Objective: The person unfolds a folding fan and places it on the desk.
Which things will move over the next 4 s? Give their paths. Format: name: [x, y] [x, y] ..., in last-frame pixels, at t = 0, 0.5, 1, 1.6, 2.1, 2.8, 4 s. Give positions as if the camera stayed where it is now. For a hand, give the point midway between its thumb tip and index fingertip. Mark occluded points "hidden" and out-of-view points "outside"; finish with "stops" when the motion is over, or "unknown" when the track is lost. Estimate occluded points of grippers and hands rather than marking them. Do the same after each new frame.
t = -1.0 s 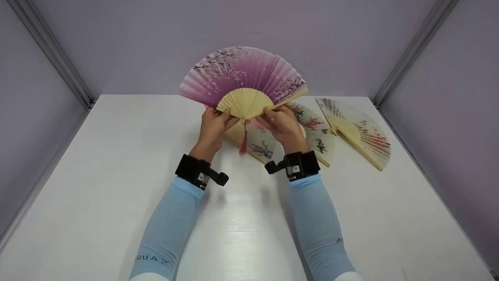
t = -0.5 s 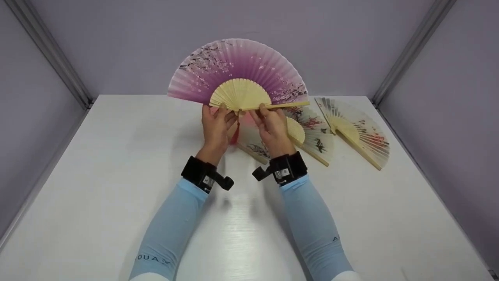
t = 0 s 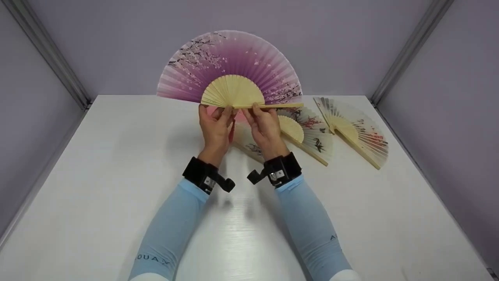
purple floral folding fan: [231, 69] [197, 55] [169, 68] [168, 101] [181, 117] [182, 119] [183, 123]
left hand: [223, 100] [193, 83] [159, 86] [154, 109] [165, 125] [167, 123] [172, 126]
right hand: [257, 99] [235, 110] [221, 123] [195, 147] [200, 154] [201, 154] [193, 160]

